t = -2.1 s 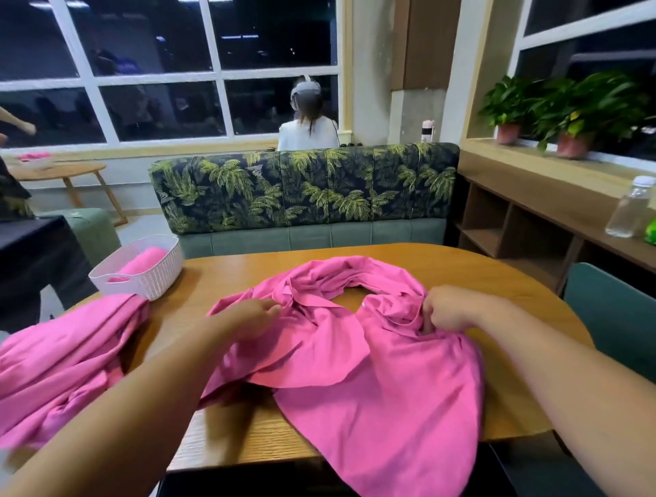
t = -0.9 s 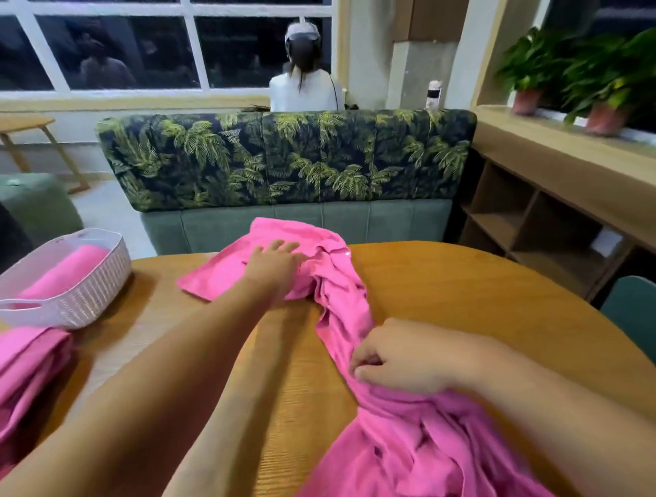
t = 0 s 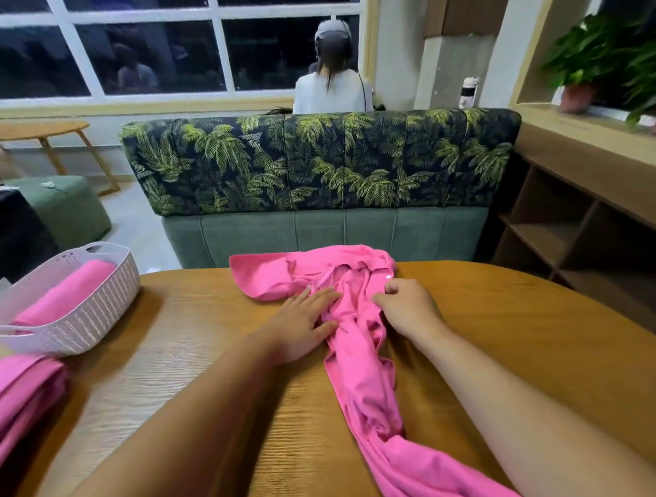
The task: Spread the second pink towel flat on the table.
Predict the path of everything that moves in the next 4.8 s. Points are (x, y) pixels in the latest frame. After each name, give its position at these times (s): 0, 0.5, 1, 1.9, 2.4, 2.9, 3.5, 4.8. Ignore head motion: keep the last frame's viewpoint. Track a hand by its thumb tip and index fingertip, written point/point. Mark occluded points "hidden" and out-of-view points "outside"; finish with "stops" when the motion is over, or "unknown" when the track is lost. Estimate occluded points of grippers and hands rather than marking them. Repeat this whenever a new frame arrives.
pink towel with white tag: (359, 354) (362, 357) (374, 356) (364, 335) (366, 351) (367, 370) (362, 387) (363, 378)
left hand: (331, 319)/(334, 290) (314, 308)/(313, 327) (195, 304)/(190, 300) (311, 315)/(284, 289) (313, 314)/(285, 290) (292, 329)/(269, 296) (294, 329)/(264, 321) (310, 298)/(288, 277)
right hand: (380, 300)/(396, 308) (399, 294)/(396, 301) (491, 281)/(481, 284) (439, 201)/(429, 198) (443, 263)/(438, 247) (427, 310)/(438, 274) (416, 321)/(441, 302) (438, 327)/(438, 296)

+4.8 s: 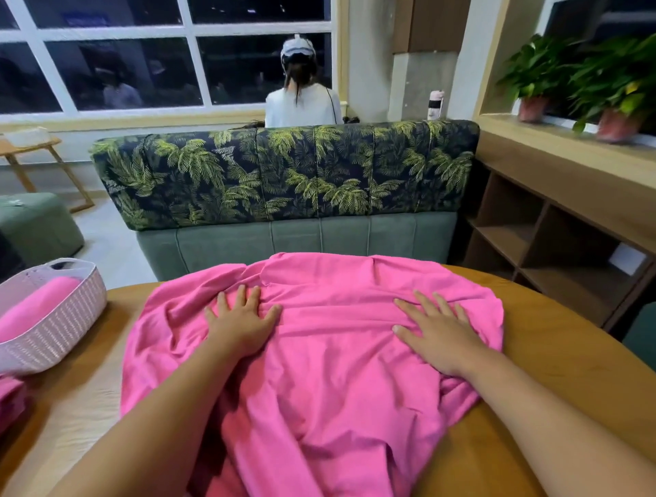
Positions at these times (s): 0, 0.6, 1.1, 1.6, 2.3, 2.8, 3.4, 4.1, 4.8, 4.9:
pink towel with white tag: (328, 379) (321, 373) (323, 415) outside outside outside outside (296, 477) (311, 496) outside
left hand: (277, 305)/(256, 285) (274, 288)/(260, 283) (409, 437)/(361, 397) outside outside outside outside outside outside outside
right hand: (395, 325)/(398, 297) (400, 294)/(400, 287) (453, 414)/(453, 402) (445, 487)/(434, 462) (467, 493)/(465, 480) outside (465, 466)/(459, 472) (492, 466)/(487, 465) (573, 418)/(552, 438) (641, 416)/(616, 432)

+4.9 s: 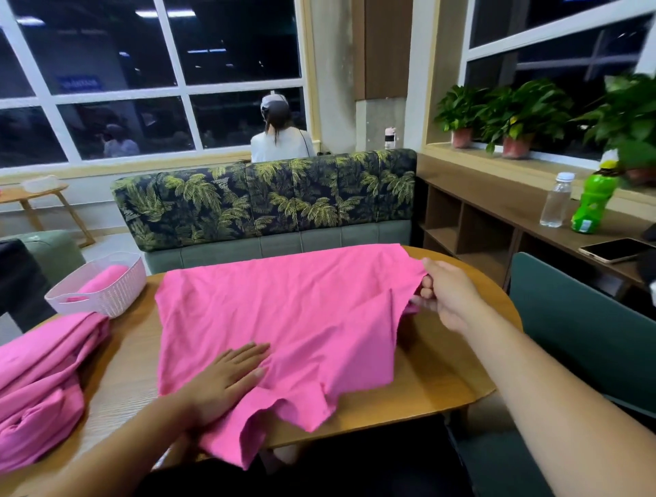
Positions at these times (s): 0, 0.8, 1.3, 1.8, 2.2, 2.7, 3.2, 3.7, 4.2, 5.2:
pink towel with white tag: (287, 328) (287, 334) (314, 344) (308, 352) (328, 351) (345, 342) (363, 336) (372, 336) (375, 333) (366, 335)
left hand: (260, 370)/(274, 355) (302, 366)/(297, 345) (306, 382)/(303, 350) (309, 406)/(312, 369) (304, 363)/(292, 336) (300, 377)/(302, 356) (239, 345)/(233, 347) (237, 358)/(236, 364) (292, 335)/(290, 337) (212, 330)/(218, 346)
right hand: (424, 262)/(416, 271) (406, 328)/(414, 346) (474, 304)/(479, 322) (421, 321)/(412, 312) (362, 335)/(366, 313) (320, 351)/(317, 325) (312, 359)/(302, 329) (311, 366)/(289, 357) (330, 346)/(310, 317) (322, 349)/(308, 325)

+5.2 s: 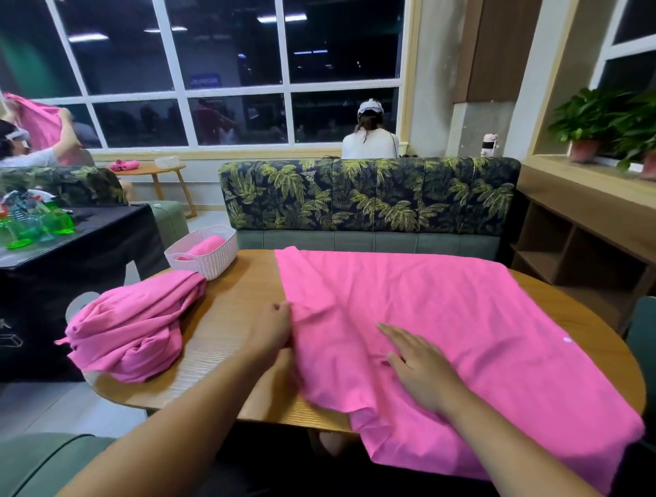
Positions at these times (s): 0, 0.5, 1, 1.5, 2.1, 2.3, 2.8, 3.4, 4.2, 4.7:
pink towel with white tag: (441, 348) (388, 349) (386, 357) (380, 346) (383, 329) (385, 330) (375, 328) (370, 334) (379, 338) (379, 338)
left hand: (290, 308)/(293, 324) (212, 341)/(208, 328) (281, 315)/(271, 303) (289, 286)/(280, 274) (256, 331)/(256, 313) (251, 332)/(249, 315) (320, 336)/(316, 311) (340, 307)/(335, 308) (354, 284)/(351, 286) (356, 286)/(357, 282)
right hand: (390, 352)/(379, 324) (373, 364)/(373, 335) (443, 329)/(455, 312) (430, 290)/(442, 278) (314, 330)/(326, 308) (308, 336)/(325, 310) (406, 338)/(426, 316) (462, 326)/(479, 316) (480, 295)/(494, 285) (405, 276)/(411, 264)

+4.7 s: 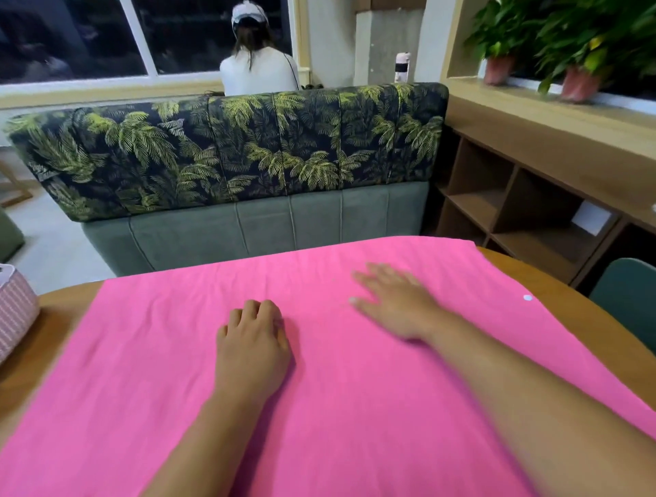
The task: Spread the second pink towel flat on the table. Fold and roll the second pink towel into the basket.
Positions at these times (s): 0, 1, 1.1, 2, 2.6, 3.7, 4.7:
pink towel with white tag: (323, 364) (323, 364) (323, 364) (323, 364) (323, 364) (321, 355) (318, 344)
left hand: (274, 333)/(275, 327) (350, 278)/(344, 260) (335, 276)/(330, 257) (197, 322)/(188, 294) (216, 429)/(209, 376) outside outside
right hand: (349, 299)/(353, 270) (356, 274)/(356, 253) (357, 275)/(356, 252) (354, 278)/(356, 254) (279, 438)/(282, 369) outside outside

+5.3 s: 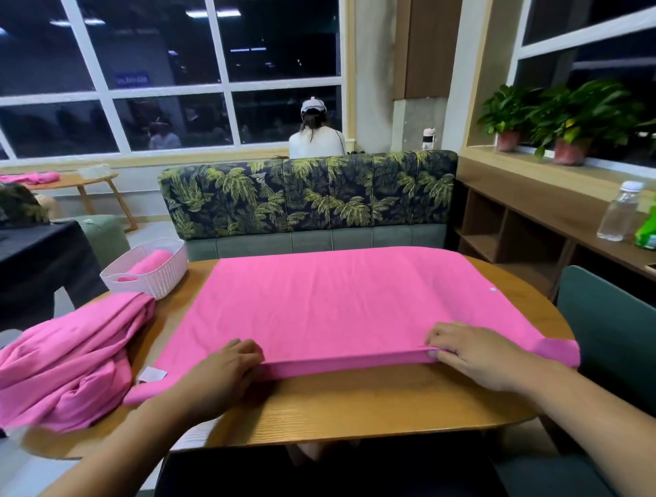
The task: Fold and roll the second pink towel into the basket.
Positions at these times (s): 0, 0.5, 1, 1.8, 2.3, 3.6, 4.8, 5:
pink towel with white tag: (343, 313) (345, 332) (345, 345) (348, 365) (345, 358) (343, 337) (340, 345) (341, 351)
left hand: (262, 367)/(255, 377) (286, 347)/(275, 333) (279, 371)/(272, 348) (267, 446)/(261, 408) (237, 425)/(202, 427) (264, 251)/(252, 256) (245, 304)/(242, 308) (239, 320)/(235, 324)
right hand: (426, 348)/(437, 359) (406, 344)/(417, 321) (418, 365)/(417, 335) (460, 448)/(441, 396) (464, 397)/(479, 393) (399, 239)/(398, 246) (407, 287)/(414, 286) (412, 300)/(420, 297)

